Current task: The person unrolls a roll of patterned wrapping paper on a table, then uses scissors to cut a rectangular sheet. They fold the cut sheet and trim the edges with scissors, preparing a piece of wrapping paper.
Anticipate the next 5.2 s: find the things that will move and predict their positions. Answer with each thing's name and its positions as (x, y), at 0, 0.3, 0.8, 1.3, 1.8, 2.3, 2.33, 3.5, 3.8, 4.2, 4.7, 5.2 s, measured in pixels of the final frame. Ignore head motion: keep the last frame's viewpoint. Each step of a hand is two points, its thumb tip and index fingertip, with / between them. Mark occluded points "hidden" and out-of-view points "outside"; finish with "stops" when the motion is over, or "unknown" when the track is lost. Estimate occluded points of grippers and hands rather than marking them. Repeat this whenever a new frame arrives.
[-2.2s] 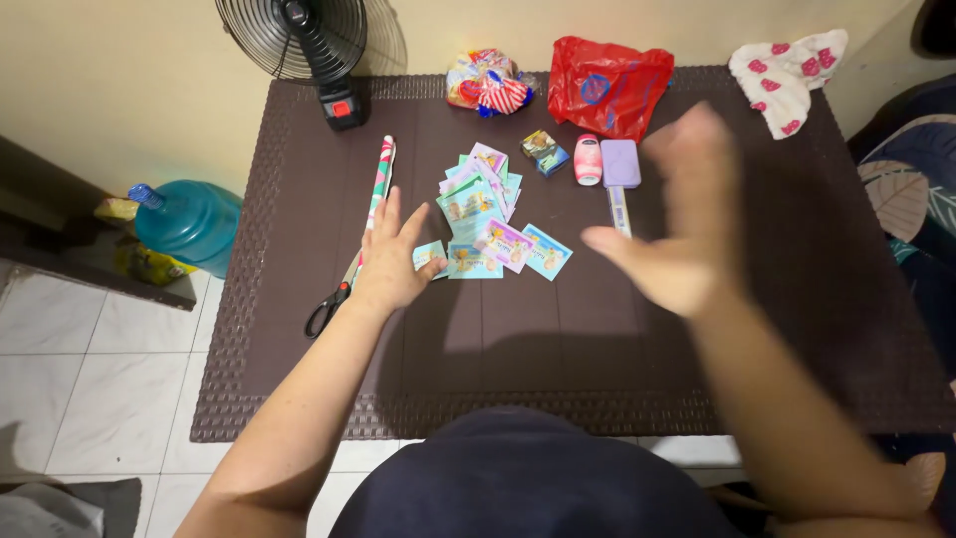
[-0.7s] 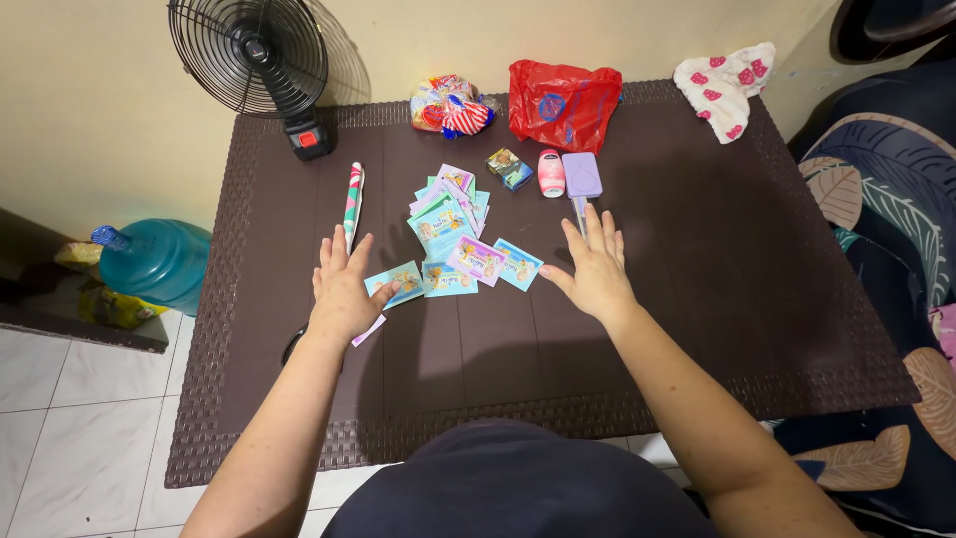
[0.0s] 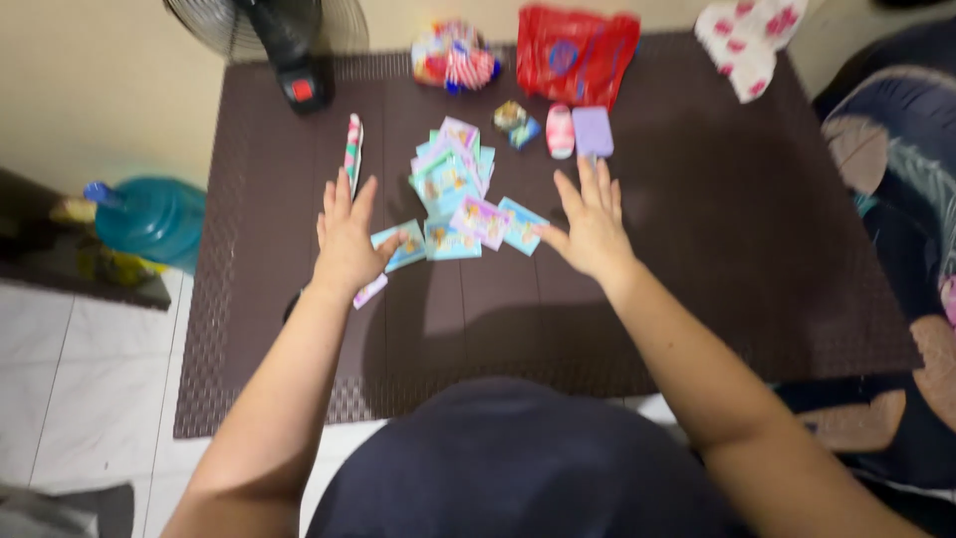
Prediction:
patterned wrapping paper roll: (351, 164) (351, 164) (351, 164) (351, 164) (351, 164) (254, 183) (247, 182) (208, 81) (225, 75) (231, 59) (217, 65) (216, 102)
small white paper band: hidden hidden hidden hidden hidden hidden hidden (376, 194) (373, 192) (378, 182) (377, 197) (387, 215)
left hand: (404, 240)/(372, 182) (406, 235)/(373, 177) (404, 230)/(368, 167) (391, 248)/(357, 191) (381, 278)/(350, 236) (340, 295)/(325, 276) (340, 291)/(326, 276) (385, 270)/(369, 263) (389, 259)/(381, 256) (389, 253)/(396, 250) (392, 235)/(377, 228) (363, 223)/(392, 224)
right hand: (536, 235)/(560, 178) (532, 232)/(555, 173) (530, 229)/(554, 171) (524, 226)/(540, 170) (504, 240)/(515, 192) (461, 238)/(464, 199) (456, 239)/(458, 202) (396, 198)/(393, 206) (397, 192)/(394, 201) (399, 191)/(394, 198) (397, 198)/(391, 202) (408, 216)/(404, 222)

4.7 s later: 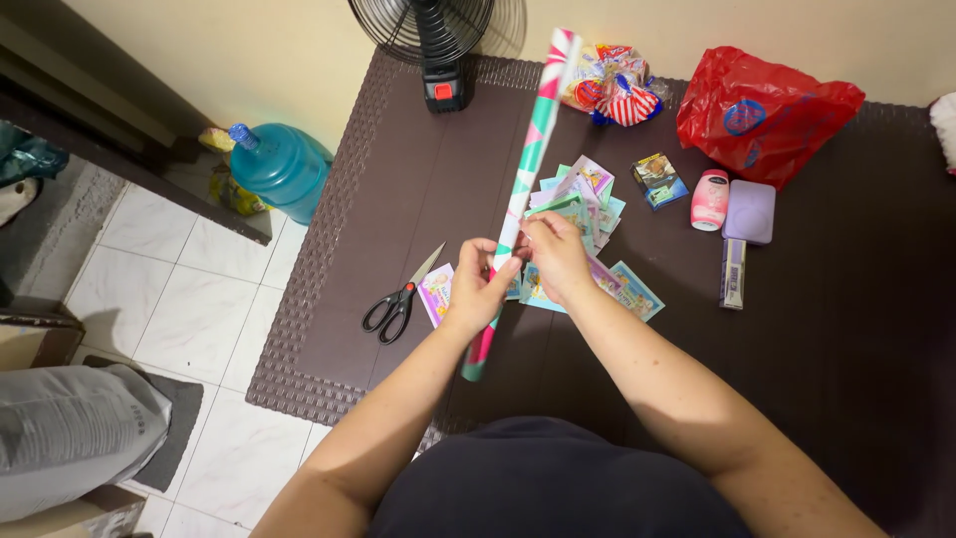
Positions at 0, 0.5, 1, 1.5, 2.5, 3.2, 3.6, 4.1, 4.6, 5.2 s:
patterned wrapping paper roll: (518, 203) (499, 233) (476, 221) (442, 233) (498, 244) (515, 251) (536, 235) (541, 231) (518, 251) (526, 256)
small white paper band: (514, 224) (511, 242) (517, 222) (505, 176) stops
left hand: (514, 261)/(499, 248) (491, 244)/(518, 252) (487, 251)/(488, 246) (472, 261)/(454, 251) (509, 263)/(501, 243) (505, 241)/(487, 226) (496, 237)/(477, 208) (500, 220)/(464, 214) (488, 229)/(487, 226) (481, 249)/(470, 229)
right hand: (527, 222)/(520, 224) (530, 240)/(525, 245) (540, 231)/(535, 231) (494, 209)/(494, 198) (524, 236)/(513, 242) (527, 236)/(521, 239) (543, 229)/(540, 233) (568, 232)/(565, 232) (587, 239)/(578, 242) (622, 239)/(617, 238)

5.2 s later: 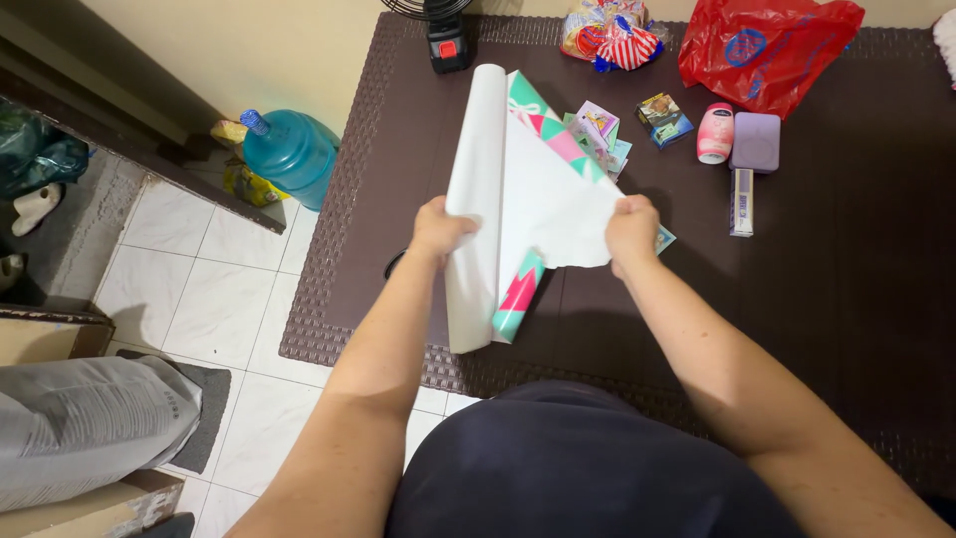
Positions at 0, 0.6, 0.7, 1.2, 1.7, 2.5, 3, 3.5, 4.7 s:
patterned wrapping paper roll: (515, 209) (529, 219) (535, 219) (559, 244) (559, 236) (556, 191) (498, 197) (553, 267) (608, 265)
left hand: (478, 224)/(467, 206) (392, 221)/(383, 206) (376, 224)/(366, 208) (319, 227)/(306, 207) (321, 194)/(319, 187) (299, 186)/(299, 165) (268, 195)/(262, 191) (315, 268)/(325, 258) (425, 284)/(393, 269)
right hand: (619, 205)/(614, 205) (758, 236)/(753, 238) (785, 249)/(784, 245) (925, 260)/(923, 257) (893, 256)/(891, 255) (881, 184)/(882, 178) (894, 225)/(888, 223) (820, 271)/(832, 258) (538, 300)/(544, 269)

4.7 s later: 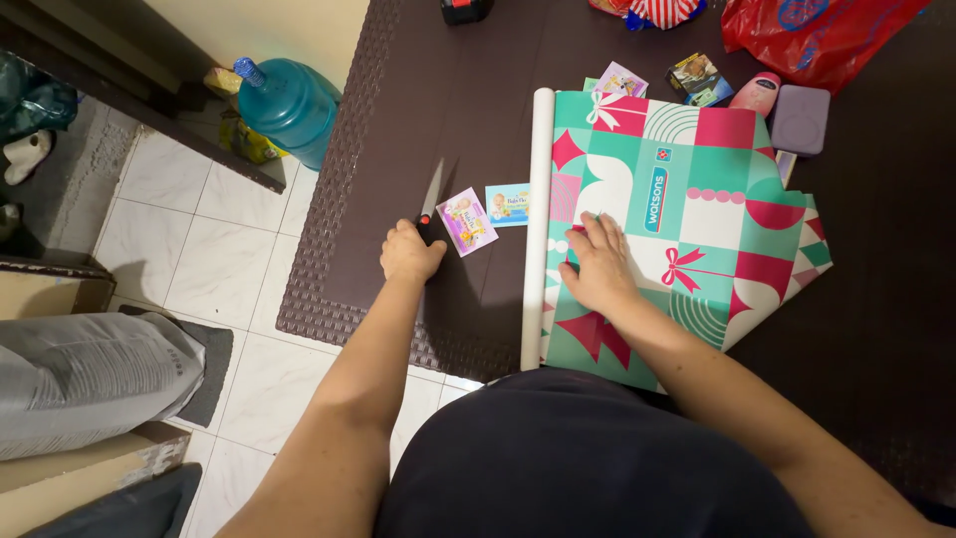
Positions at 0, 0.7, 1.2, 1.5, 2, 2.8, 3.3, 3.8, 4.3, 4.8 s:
patterned wrapping paper roll: (642, 232) (641, 227) (644, 227) (637, 209) (634, 185) (645, 197) (649, 196) (648, 204) (655, 214) (648, 219)
black-handled scissors: (424, 217) (555, 242) (555, 251) (559, 225) (585, 235) (634, 255) (645, 256) (610, 367) (566, 364) (557, 340)
left hand: (442, 246)/(409, 230) (559, 244)/(566, 248) (541, 278)/(519, 269) (521, 248)/(497, 237) (474, 211)/(453, 188) (511, 258)/(560, 247) (544, 265)/(560, 211) (541, 276)/(569, 215) (559, 267)/(583, 209) (553, 265)/(581, 193)
right hand: (562, 267)/(570, 234) (544, 287)/(543, 278) (526, 283)/(546, 263) (537, 262)/(573, 232) (568, 269)/(603, 233) (628, 285)/(665, 245) (636, 291)/(674, 254) (604, 381)/(596, 393) (558, 373)/(544, 395) (548, 344)/(537, 372)

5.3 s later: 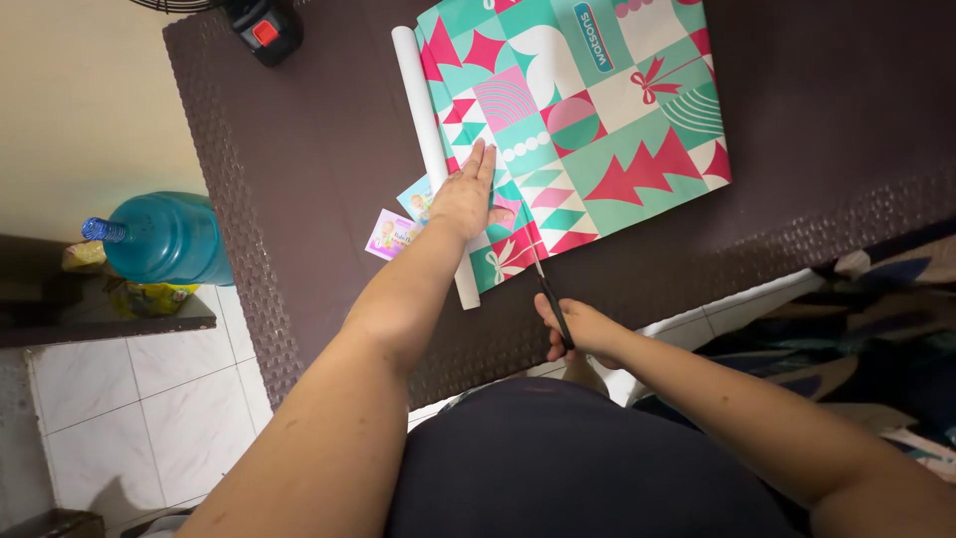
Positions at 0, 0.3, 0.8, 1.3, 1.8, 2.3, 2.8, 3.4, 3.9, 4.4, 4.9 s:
patterned wrapping paper roll: (560, 127) (563, 112) (568, 93) (566, 95) (557, 96) (556, 87) (549, 87) (548, 90) (548, 89) stops
black-handled scissors: (547, 287) (543, 269) (547, 268) (535, 244) (524, 233) (515, 212) (502, 194) (494, 177) (487, 161) (477, 149) (465, 124)
left hand: (508, 223)/(489, 147) (503, 212)/(489, 130) (506, 210)/(487, 116) (506, 215)/(480, 115) (498, 217)/(474, 119) (500, 219)/(468, 122) (495, 218)/(462, 124) (492, 208)/(462, 130) (499, 217)/(460, 132) (503, 219)/(463, 137) (505, 220)/(463, 143)
right hand: (540, 298)/(547, 327) (534, 279)/(545, 311) (534, 282)/(557, 314) (523, 258)/(546, 287) (515, 246)/(542, 274) (503, 232)/(529, 257) (490, 215)/(516, 240) (484, 195)/(507, 221) (479, 177)/(498, 203) (465, 162)/(493, 189) (456, 142)/(483, 172)

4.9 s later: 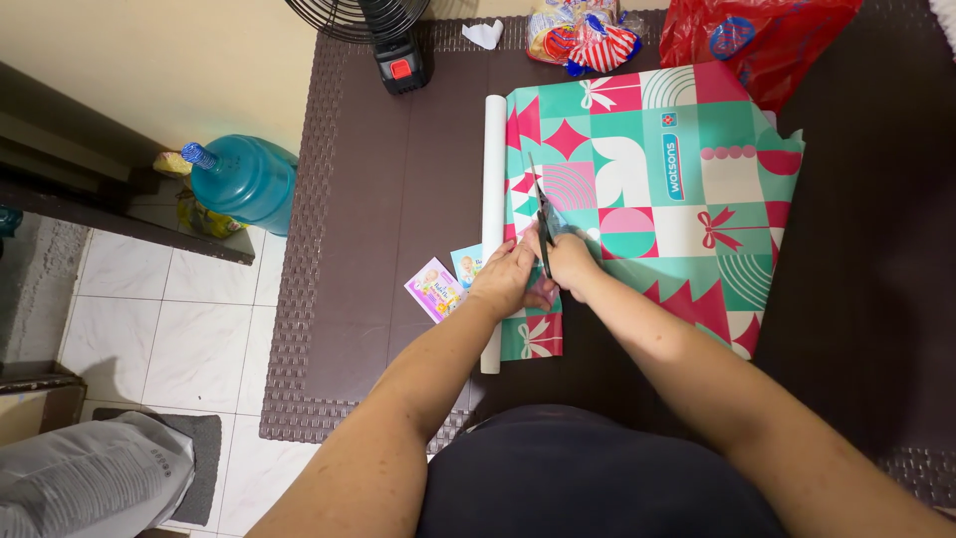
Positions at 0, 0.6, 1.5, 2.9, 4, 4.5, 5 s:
patterned wrapping paper roll: (627, 212) (623, 208) (618, 211) (497, 212) (469, 248) (471, 233) (476, 238)
cut sheet of wrapping paper: hidden hidden hidden (725, 224) (722, 202) (821, 145) (903, 146)
black-handled scissors: (541, 218) (536, 197) (531, 160) (572, 258) (668, 257) (831, 245) (938, 158)
left hand: (545, 317)/(533, 233) (547, 317)/(534, 223) (546, 320)/(535, 228) (463, 261)/(427, 233) (460, 278)/(467, 251) (467, 276)/(465, 239) (475, 289)/(464, 231)
right hand: (527, 232)/(540, 264) (517, 199)/(529, 231) (514, 160)/(530, 187) (550, 275)/(562, 264) (633, 278)/(695, 269) (823, 269)/(868, 271) (885, 187)/outside

